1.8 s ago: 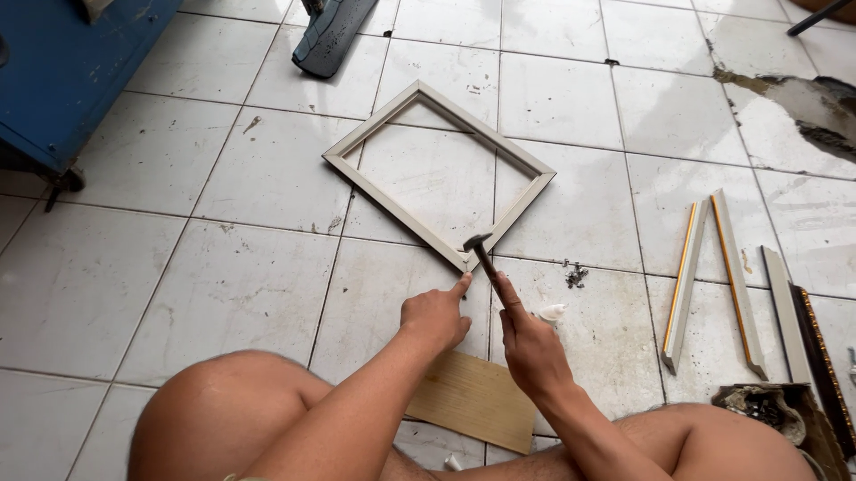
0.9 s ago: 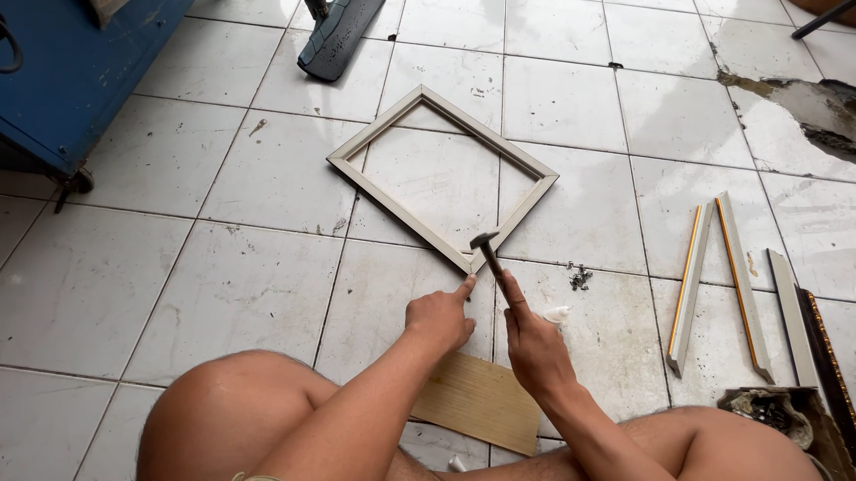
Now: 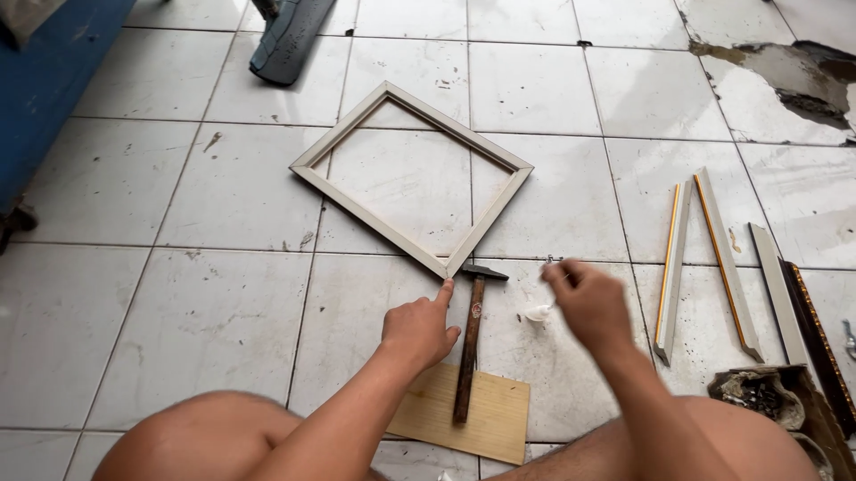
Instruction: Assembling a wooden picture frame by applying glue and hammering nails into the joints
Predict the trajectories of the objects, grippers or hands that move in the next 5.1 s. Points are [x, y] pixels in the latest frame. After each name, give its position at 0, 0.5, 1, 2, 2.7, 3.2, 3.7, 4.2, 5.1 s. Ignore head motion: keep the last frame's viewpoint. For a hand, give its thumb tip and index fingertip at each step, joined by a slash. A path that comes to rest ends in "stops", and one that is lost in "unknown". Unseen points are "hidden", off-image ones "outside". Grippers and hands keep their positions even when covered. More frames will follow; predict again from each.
small dark nail: hidden hidden [564, 277] [451, 263] [450, 266] [450, 259] [450, 252] [448, 257] [443, 267]
right hand: [549, 272]/[550, 281] [573, 281]/[570, 269] [566, 280]/[569, 280] [454, 266]/[451, 260] [452, 264]/[453, 260] [448, 268]/[441, 262] [454, 251]/[451, 248] [453, 268]/[440, 257] [451, 270]/[445, 229]

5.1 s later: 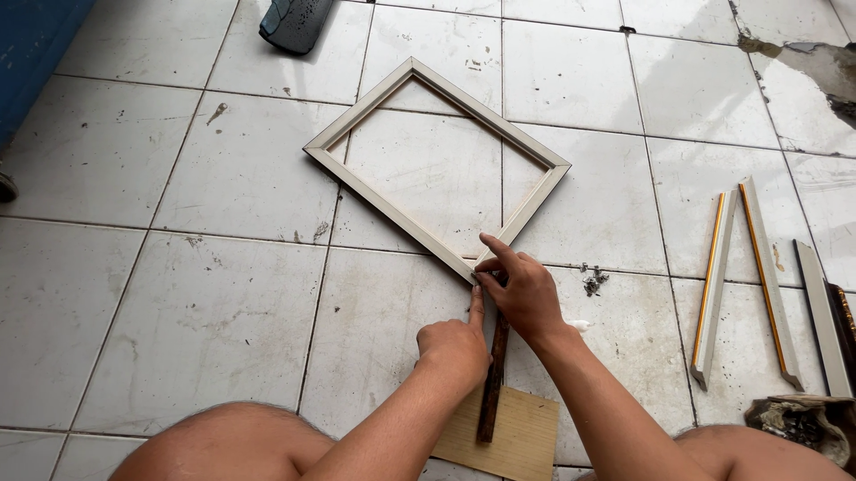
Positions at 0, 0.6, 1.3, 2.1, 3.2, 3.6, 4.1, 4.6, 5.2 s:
pale wooden picture frame: [437, 167] [437, 168] [439, 182] [441, 191] [445, 182] [449, 183] [456, 171] [446, 179] [448, 181]
wooden-handled hammer: [498, 355] [498, 355] [509, 355] [542, 340] [518, 312] [527, 309] [522, 311] [521, 314] [511, 331]
left hand: [486, 355]/[471, 291] [485, 356]/[470, 291] [480, 359]/[472, 296] [489, 357]/[472, 348] [492, 387]/[458, 370] [493, 386]/[454, 376] [492, 388]/[452, 376] [493, 386]/[452, 375] [491, 387]/[455, 362]
right hand: [483, 279]/[480, 234] [482, 278]/[482, 235] [500, 371]/[520, 374] [545, 384]/[545, 354] [523, 361]/[528, 315] [529, 356]/[538, 308] [524, 360]/[534, 316] [521, 362]/[532, 317] [517, 370]/[514, 318]

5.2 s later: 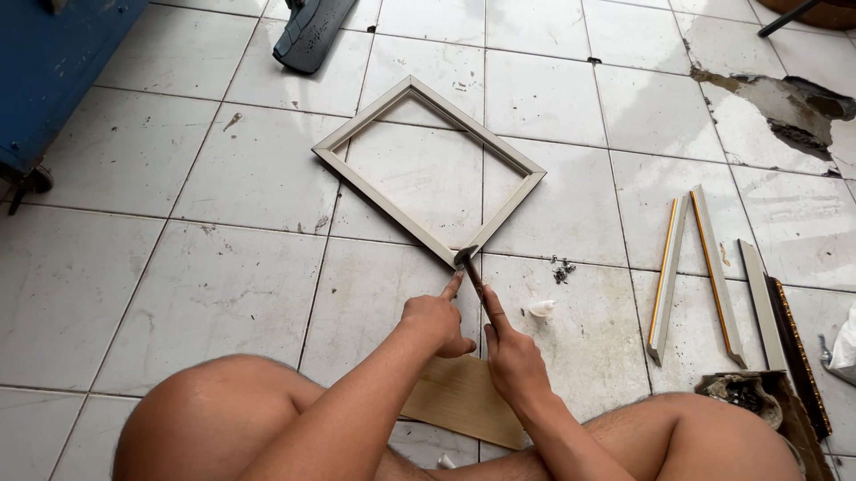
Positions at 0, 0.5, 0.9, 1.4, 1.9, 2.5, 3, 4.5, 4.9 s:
pale wooden picture frame: [431, 170] [430, 169] [433, 170] [435, 168] [441, 173] [438, 181] [478, 117] [483, 197] [460, 194]
wooden-handled hammer: [484, 298] [483, 299] [483, 298] [485, 296] [503, 315] [494, 324] [499, 339] stops
left hand: [467, 346]/[437, 329] [466, 348]/[435, 333] [465, 346]/[436, 332] [466, 346]/[434, 331] [477, 330]/[440, 319] [442, 295]/[439, 259] [496, 228]/[480, 238] [400, 247]/[414, 244] [452, 294]/[463, 281]
right hand: [489, 332]/[487, 287] [487, 333]/[484, 287] [489, 332]/[487, 287] [489, 330]/[486, 285] [493, 322]/[506, 314] [461, 336]/[480, 361] [462, 300]/[458, 331] [566, 264]/[527, 264] [495, 288]/[485, 283]

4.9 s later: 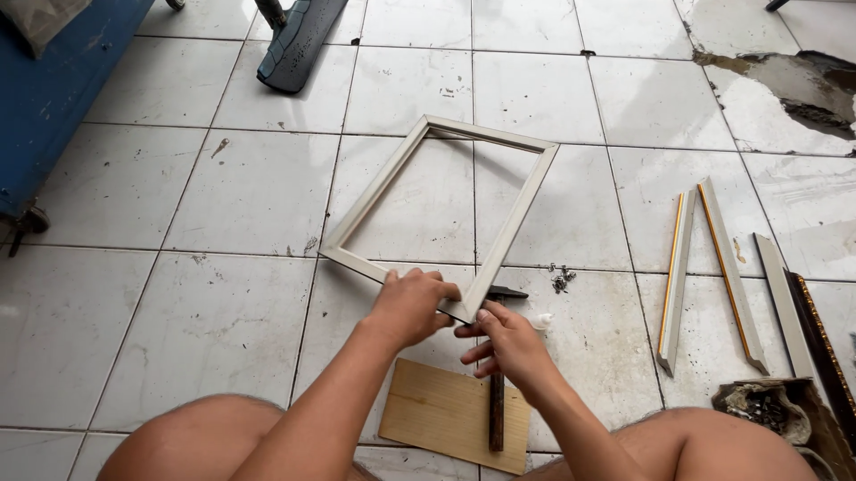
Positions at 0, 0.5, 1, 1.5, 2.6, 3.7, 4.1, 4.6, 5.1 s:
pale wooden picture frame: [443, 214] [427, 207] [425, 205] [428, 199] [426, 189] [422, 189] [423, 190] [424, 189] [420, 195]
small dark nail: hidden hidden hidden [553, 290] hidden [443, 285] [440, 285] [441, 286] [442, 294]
left hand: [442, 319]/[454, 303] [426, 310]/[437, 293] [453, 333]/[443, 290] [452, 336]/[441, 283] [462, 349]/[442, 302] [454, 353]/[438, 304] [461, 355]/[439, 304] [461, 358]/[440, 304] [457, 366]/[438, 309]
right hand: [485, 311]/[476, 304] [583, 298]/[586, 291] [559, 298]/[561, 289] [557, 300]/[557, 293] [456, 275]/[449, 272] [445, 289]/[441, 261] [444, 288]/[442, 255] [441, 288]/[441, 257] [464, 329]/[476, 319]

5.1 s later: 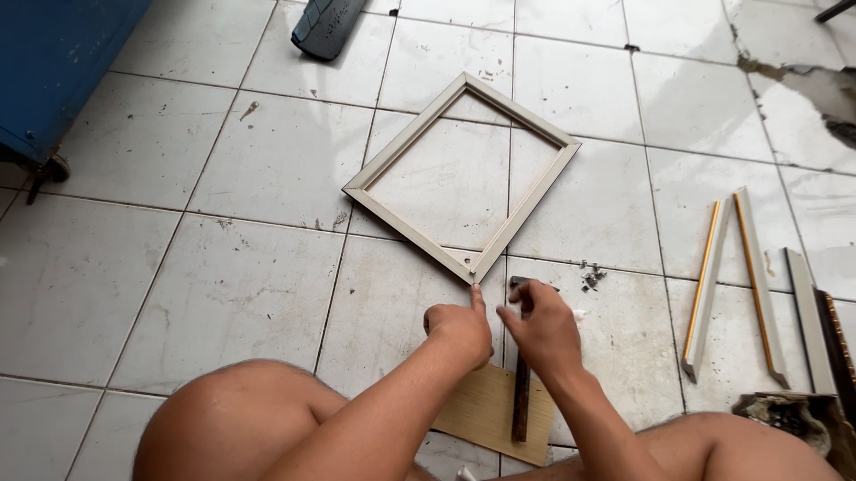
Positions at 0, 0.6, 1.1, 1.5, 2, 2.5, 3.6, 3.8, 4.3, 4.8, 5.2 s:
wooden-handled hammer: [523, 359] [550, 351] [533, 319] [509, 311] [508, 312] [506, 312] [519, 304] [504, 316] [502, 317] [516, 317] [524, 339]
left hand: [487, 348]/[470, 290] [487, 344]/[477, 294] [482, 343]/[474, 290] [481, 345]/[476, 295] [476, 346]/[478, 295] [468, 346]/[477, 296] [473, 350]/[476, 299] [469, 349]/[477, 298] [471, 356]/[475, 302] [471, 352]/[476, 297] [483, 336]/[474, 283]
right hand: [499, 313]/[512, 304] [537, 366]/[535, 351] [536, 364]/[541, 314] [525, 361]/[518, 311] [520, 360]/[513, 311] [515, 358]/[509, 310] [524, 355]/[531, 307] [517, 365]/[510, 316] [516, 367]/[509, 318] [522, 361]/[529, 317] [526, 374]/[537, 350]

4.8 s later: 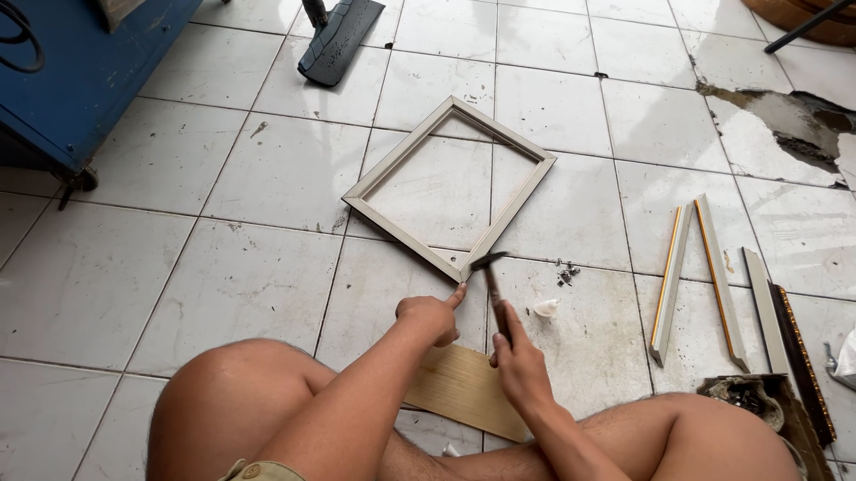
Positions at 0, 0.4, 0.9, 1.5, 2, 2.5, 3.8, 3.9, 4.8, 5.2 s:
wooden-handled hammer: [498, 306] [505, 327] [501, 328] [501, 328] [501, 328] [501, 328] [501, 328] [501, 328] [500, 330] [522, 339]
small dark nail: hidden hidden hidden hidden [563, 258] [534, 229] [459, 263] [459, 263] [459, 273] [459, 273]
left hand: [455, 333]/[460, 286] [466, 318]/[458, 272] [466, 310]/[458, 278] [470, 312]/[458, 274] [469, 315]/[457, 281] [465, 314]/[461, 282] [451, 321]/[458, 283] [450, 323]/[457, 284] [454, 328]/[456, 285] [470, 332]/[460, 286]
right hand: [499, 337]/[506, 300] [503, 348]/[514, 331] [579, 267]/[577, 266] [570, 264]/[569, 257] [570, 261]/[570, 259] [537, 236]/[538, 228] [464, 265]/[461, 259] [464, 265]/[461, 259] [484, 348]/[500, 307] [515, 350]/[509, 352]

